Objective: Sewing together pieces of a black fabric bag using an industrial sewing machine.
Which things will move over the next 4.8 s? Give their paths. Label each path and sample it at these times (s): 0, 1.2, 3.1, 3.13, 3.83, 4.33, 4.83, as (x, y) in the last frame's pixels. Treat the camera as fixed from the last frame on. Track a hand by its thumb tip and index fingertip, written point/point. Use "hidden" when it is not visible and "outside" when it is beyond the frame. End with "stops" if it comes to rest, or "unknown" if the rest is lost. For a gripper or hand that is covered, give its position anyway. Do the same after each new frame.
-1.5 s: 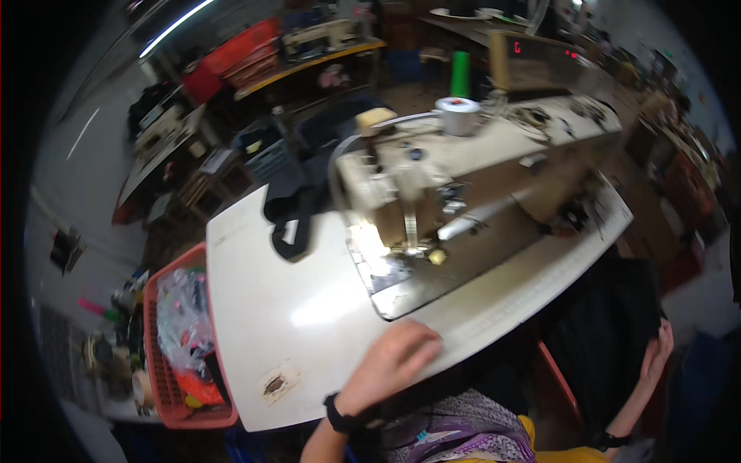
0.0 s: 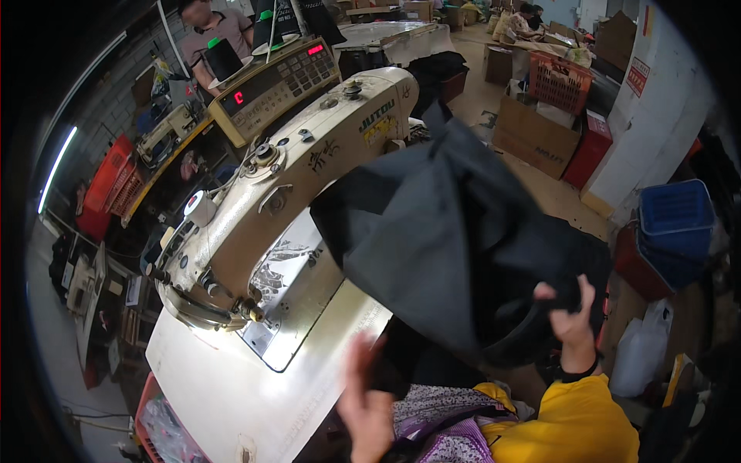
black fabric bag: (446, 243) (228, 452) (283, 396) (285, 396) (281, 394) (283, 393) (287, 385)
right hand: (536, 303)/(548, 287) (351, 396)/(308, 394) (297, 327)/(286, 330) (297, 326)/(286, 329) (292, 375)/(272, 372) (324, 376)/(298, 363) (326, 364)/(301, 351)

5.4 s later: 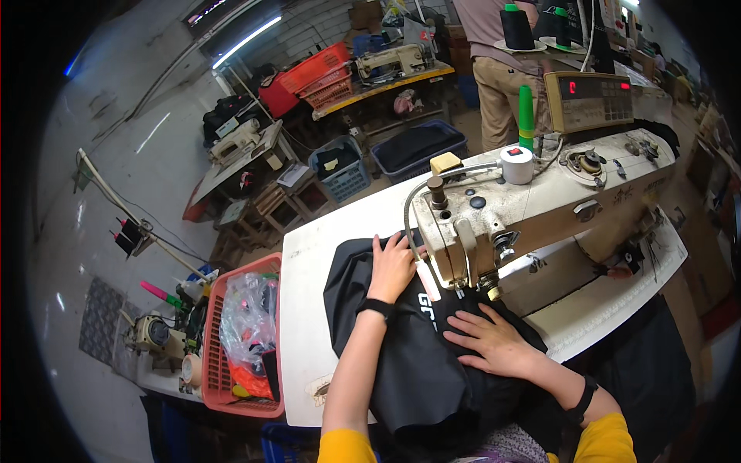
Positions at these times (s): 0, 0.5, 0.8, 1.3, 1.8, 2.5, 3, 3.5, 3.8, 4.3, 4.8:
black fabric bag: (423, 341) (425, 349) (429, 351) (431, 371) (456, 381) (452, 373) (497, 362) (480, 359) (490, 361) (490, 367) (480, 366)
left hand: (419, 258)/(421, 250) (418, 250)/(418, 250) (415, 253)/(418, 250) (442, 348)/(421, 299) (497, 363)/(498, 323) (374, 320)/(391, 289) (435, 365)/(456, 329) (391, 336)/(407, 317) (468, 363)/(479, 335) (442, 347)/(443, 334) (438, 361)/(442, 328)
right hand: (460, 360)/(448, 335) (474, 356)/(469, 333) (474, 320)/(473, 291) (469, 332)/(465, 300) (522, 338)/(520, 311) (474, 357)/(466, 325) (538, 356)/(527, 329) (474, 345)/(464, 318) (482, 349)/(472, 325) (481, 368)/(476, 336) (492, 388)/(491, 352)

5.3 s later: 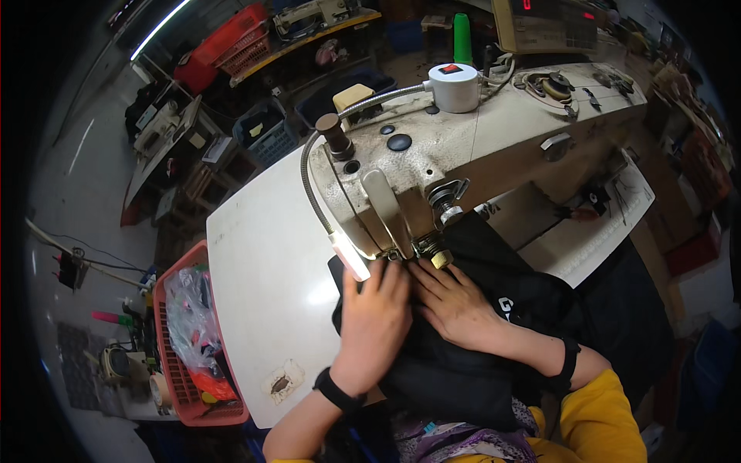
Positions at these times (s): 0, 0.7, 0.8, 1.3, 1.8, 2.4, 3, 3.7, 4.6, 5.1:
black fabric bag: (446, 330) (445, 331) (445, 329) (438, 336) (440, 334) (447, 330) (455, 320) (447, 318) (435, 310) (426, 299)
left hand: (401, 304)/(399, 275) (386, 305)/(386, 272) (395, 312)/(396, 282) (415, 334)/(408, 284) (421, 336)/(419, 288) (426, 327)/(413, 282) (449, 366)/(442, 349) (450, 362)/(422, 309) (440, 384)/(441, 341) (418, 375)/(426, 354)
right hand: (421, 311)/(410, 278) (416, 336)/(406, 302) (418, 336)/(411, 299) (432, 346)/(429, 299) (444, 347)/(434, 301) (445, 339)/(433, 295) (459, 340)/(446, 313) (470, 364)/(458, 342) (483, 356)/(459, 347) (480, 328)/(452, 316)

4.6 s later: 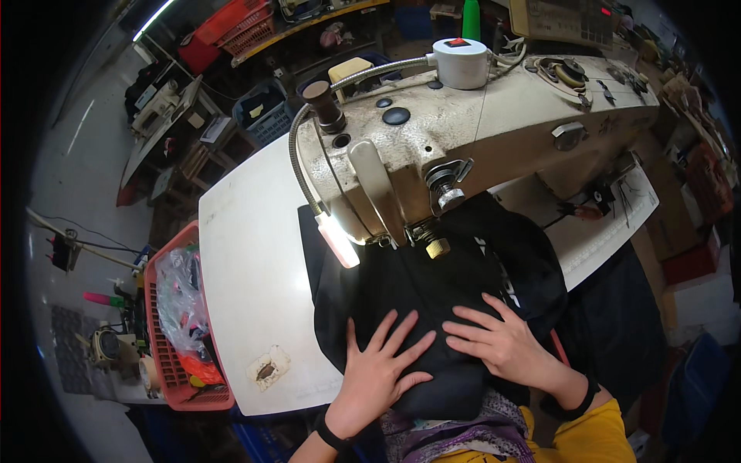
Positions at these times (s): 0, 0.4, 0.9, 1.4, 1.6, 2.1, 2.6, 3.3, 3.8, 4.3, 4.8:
black fabric bag: (428, 301) (420, 289) (414, 283) (410, 288) (402, 284) (399, 272) (372, 230) (401, 276) (420, 280) (413, 278) (410, 275)
left hand: (430, 378)/(433, 334) (407, 368)/(417, 347) (449, 358)/(425, 304) (422, 318)/(388, 258) (406, 302)/(378, 241) (420, 332)/(413, 316) (382, 251)/(345, 215) (440, 374)/(415, 381) (438, 344)/(433, 299) (423, 348)/(422, 301) (415, 328)/(409, 278)
right hand: (476, 352)/(452, 342) (474, 323)/(446, 309) (477, 356)/(460, 345) (458, 311)/(439, 299) (448, 288)/(425, 277) (475, 323)/(442, 310) (488, 305)/(455, 301) (480, 365)/(458, 357) (470, 347)/(447, 323) (469, 339)/(449, 315) (469, 342)/(455, 326)

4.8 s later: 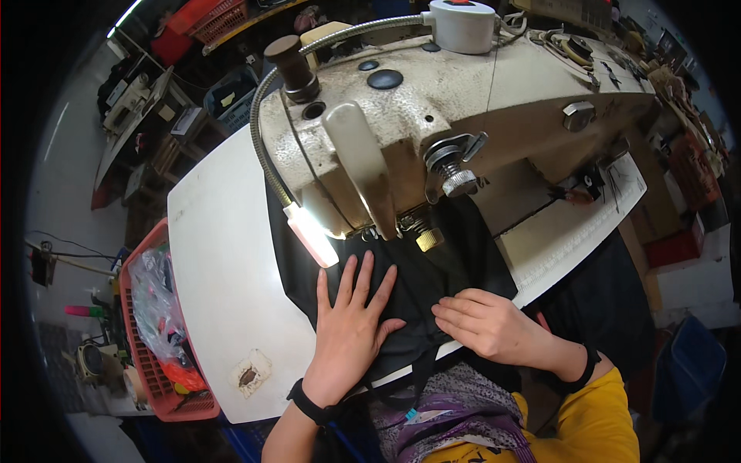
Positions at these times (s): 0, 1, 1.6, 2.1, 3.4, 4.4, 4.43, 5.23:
black fabric bag: (394, 266) (361, 224) (366, 206) (363, 207) (398, 262) (369, 268) (369, 268) (285, 174)
left hand: (402, 322)/(394, 269) (366, 260)/(360, 232) (371, 222)/(374, 190) (362, 215)/(352, 183) (409, 334)/(400, 280) (379, 282)/(358, 236) (377, 278)/(356, 236) (365, 259)/(354, 236)
right hand: (460, 335)/(445, 318) (470, 320)/(436, 315) (477, 312)/(445, 310) (477, 314)/(444, 311) (456, 336)/(436, 325) (418, 280)/(405, 268) (417, 277)/(402, 267) (424, 251)/(412, 244)

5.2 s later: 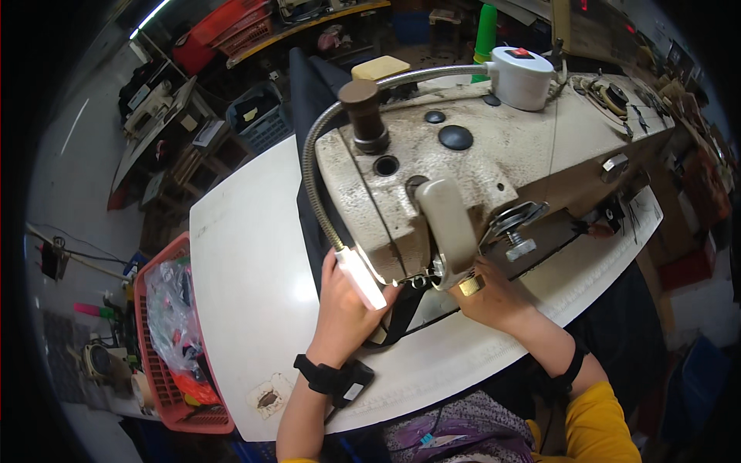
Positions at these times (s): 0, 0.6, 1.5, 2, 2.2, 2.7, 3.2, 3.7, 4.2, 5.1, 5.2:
black fabric bag: (315, 203) (336, 205) (325, 188) (311, 222) (302, 211) (281, 200) (277, 208) hidden hidden hidden hidden
black fabric bag: (619, 336) (619, 336) (619, 336) (619, 336) (619, 336) (619, 336) (619, 336) (628, 339) (649, 361) (661, 360) (636, 364)
left hand: (392, 291)/(383, 268) (401, 310)/(387, 276) (395, 262)/(369, 223) (400, 310)/(394, 276) (391, 287)/(387, 254) (353, 262)/(333, 236) (362, 308)/(324, 266) (328, 282)/(305, 250) (551, 380)/(550, 359) (544, 449)/(558, 398) (534, 439)/(537, 408)
right hand: (451, 285)/(439, 277) (450, 299)/(439, 276) (465, 284)/(460, 262) (460, 271)/(444, 252) (445, 265)/(436, 251) (618, 315)/(626, 305) (607, 339)/(614, 340) (601, 347)/(607, 348) (561, 374)/(568, 381) (563, 453)/(562, 437) (541, 457)/(534, 448)

